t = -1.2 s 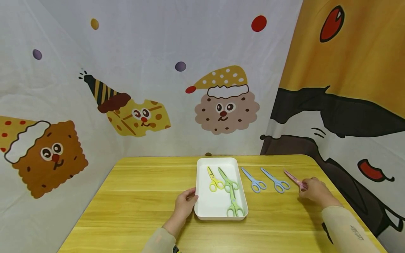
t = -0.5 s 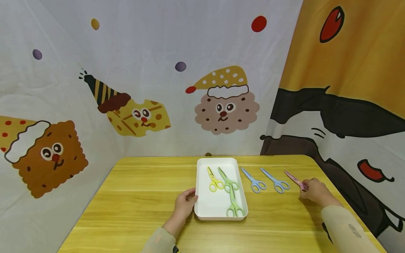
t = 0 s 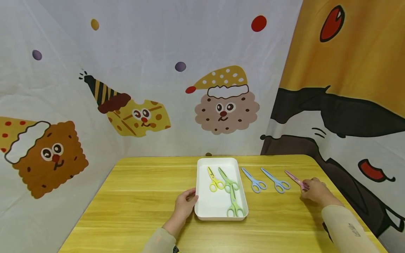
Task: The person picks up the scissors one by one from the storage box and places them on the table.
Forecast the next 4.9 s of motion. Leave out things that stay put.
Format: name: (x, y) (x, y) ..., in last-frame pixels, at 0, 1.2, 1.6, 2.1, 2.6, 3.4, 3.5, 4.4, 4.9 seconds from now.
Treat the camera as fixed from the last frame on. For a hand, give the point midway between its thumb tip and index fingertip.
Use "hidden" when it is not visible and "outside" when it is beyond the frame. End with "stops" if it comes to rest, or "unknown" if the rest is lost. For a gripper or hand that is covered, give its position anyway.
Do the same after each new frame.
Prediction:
right hand: (306, 191) (305, 188) (305, 188) (305, 188) (304, 188) (285, 172) (282, 171) (255, 172) (244, 173)

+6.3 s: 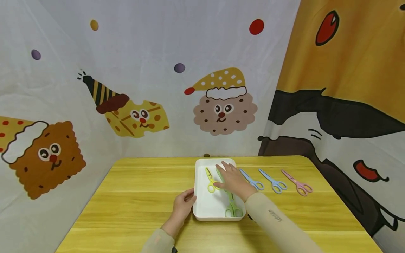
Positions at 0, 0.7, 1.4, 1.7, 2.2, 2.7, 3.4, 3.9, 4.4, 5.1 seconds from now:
yellow scissors: (211, 181) (211, 181) (211, 181) (211, 181) (211, 179) (210, 179) (209, 180) (215, 178) (216, 178) (221, 175)
right hand: (216, 175) (209, 180) (207, 183) (209, 183) (211, 189) (212, 188) (211, 189) (216, 186) (218, 184) (223, 181)

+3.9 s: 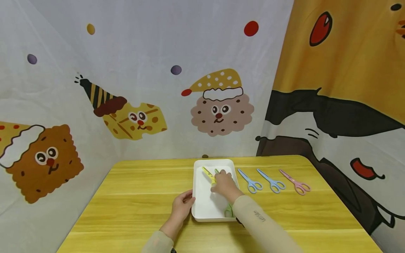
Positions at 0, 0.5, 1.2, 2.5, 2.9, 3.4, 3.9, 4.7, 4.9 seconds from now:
yellow scissors: (212, 178) (213, 178) (219, 176) (243, 177) (249, 179) (251, 184) (253, 191) (252, 197) (252, 199)
right hand: (215, 187) (217, 185) (222, 182) (246, 183) (252, 185) (256, 192) (258, 199) (257, 206) (257, 208)

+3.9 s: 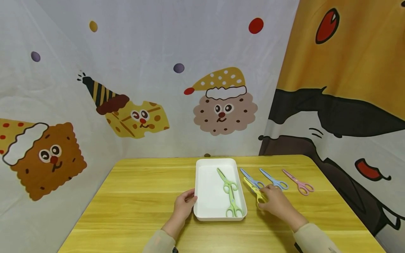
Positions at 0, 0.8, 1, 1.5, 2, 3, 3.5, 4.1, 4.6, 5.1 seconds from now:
yellow scissors: (256, 190) (255, 197) (255, 199) (256, 202) stops
right hand: (261, 199) (260, 206) (260, 208) (262, 211) (262, 213) (262, 214) (261, 214) (259, 204) (252, 194) (241, 194)

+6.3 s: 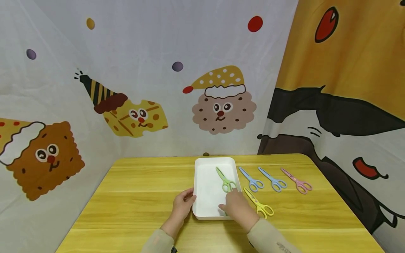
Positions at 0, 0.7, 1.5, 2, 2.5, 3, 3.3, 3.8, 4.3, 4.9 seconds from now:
green scissors: (227, 200) (223, 197) (220, 194) (219, 194) (218, 195) (219, 191) (221, 190) (226, 187) (233, 185) (241, 185)
right hand: (226, 208) (224, 207) (223, 204) (224, 206) (224, 205) (224, 200) (225, 198) (230, 196) (237, 194) (247, 193)

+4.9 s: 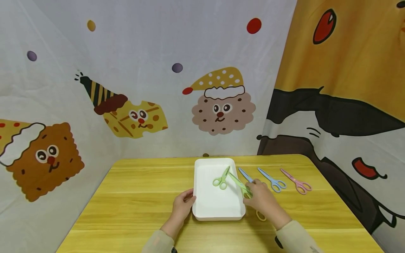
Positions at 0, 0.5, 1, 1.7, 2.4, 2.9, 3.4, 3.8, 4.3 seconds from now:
green scissors: (241, 186) (248, 187) (255, 187) (266, 191) (275, 195) (278, 197) (280, 200) stops
right hand: (246, 193) (253, 194) (260, 195) (271, 199) (280, 202) (284, 205) (286, 208) stops

